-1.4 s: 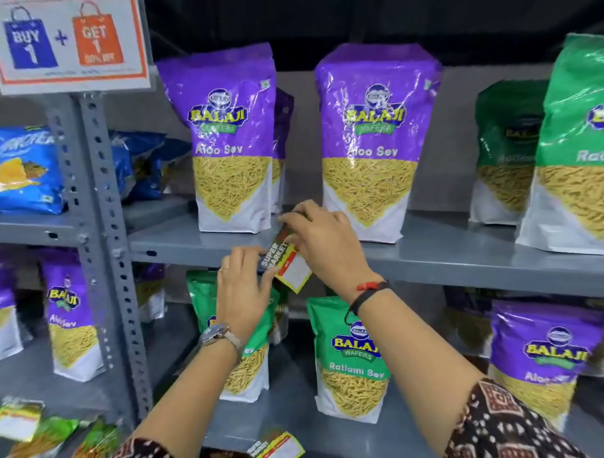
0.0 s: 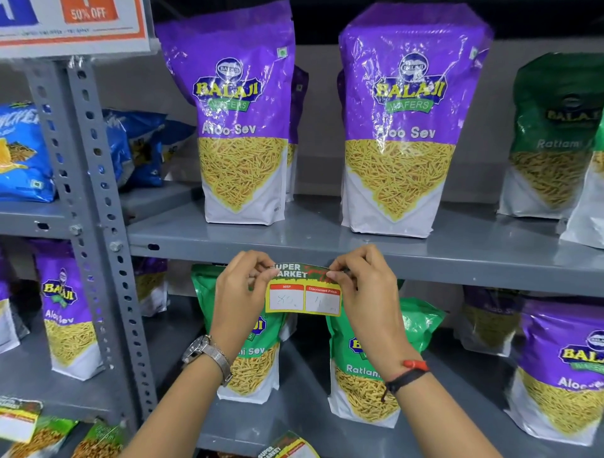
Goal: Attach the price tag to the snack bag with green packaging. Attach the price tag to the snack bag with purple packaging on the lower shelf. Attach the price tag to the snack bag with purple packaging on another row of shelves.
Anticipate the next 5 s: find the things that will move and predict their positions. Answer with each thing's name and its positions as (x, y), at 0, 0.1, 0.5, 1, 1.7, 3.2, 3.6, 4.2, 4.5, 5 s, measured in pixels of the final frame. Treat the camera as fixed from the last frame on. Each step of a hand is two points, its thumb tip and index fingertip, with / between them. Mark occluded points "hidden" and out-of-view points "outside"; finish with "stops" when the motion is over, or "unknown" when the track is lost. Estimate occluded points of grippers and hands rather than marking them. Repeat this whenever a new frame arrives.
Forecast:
yellow supermarket price tag: (303, 289) (303, 289) (304, 277) (304, 277) (306, 283) (306, 283) (306, 283) (306, 283) (306, 283) hidden
yellow supermarket price tag: (292, 449) (292, 449) (292, 449) (292, 449) outside outside stops
left hand: (273, 269)/(273, 268) (270, 266)/(271, 268) (268, 251)/(271, 253) (270, 241)/(271, 242) outside/(259, 456) outside/(259, 457) outside/(258, 454) (258, 450)/(253, 439) (258, 441)/(270, 435) outside
right hand: (339, 271)/(332, 274) (338, 269)/(333, 274) (342, 255)/(336, 261) (337, 246)/(335, 243) outside outside outside/(304, 450) (305, 454)/(314, 450) (365, 454)/(362, 456) outside

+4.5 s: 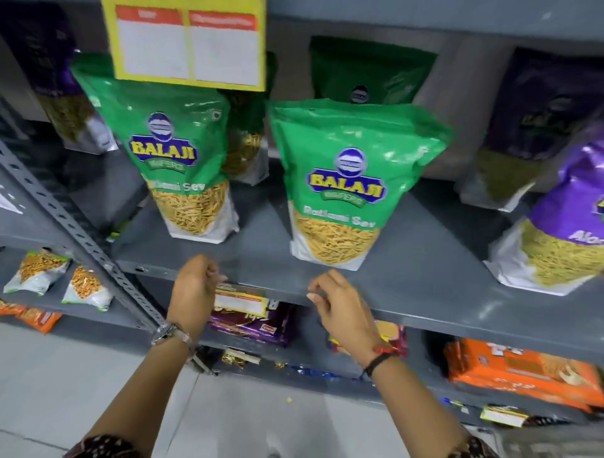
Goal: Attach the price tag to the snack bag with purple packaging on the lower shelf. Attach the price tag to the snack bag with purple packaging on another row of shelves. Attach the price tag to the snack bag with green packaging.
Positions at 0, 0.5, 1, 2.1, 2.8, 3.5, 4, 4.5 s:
left hand: (207, 275)/(216, 271) (518, 353)/(514, 335) outside (603, 359)/outside outside outside outside outside
right hand: (317, 292)/(312, 293) outside outside outside outside unknown

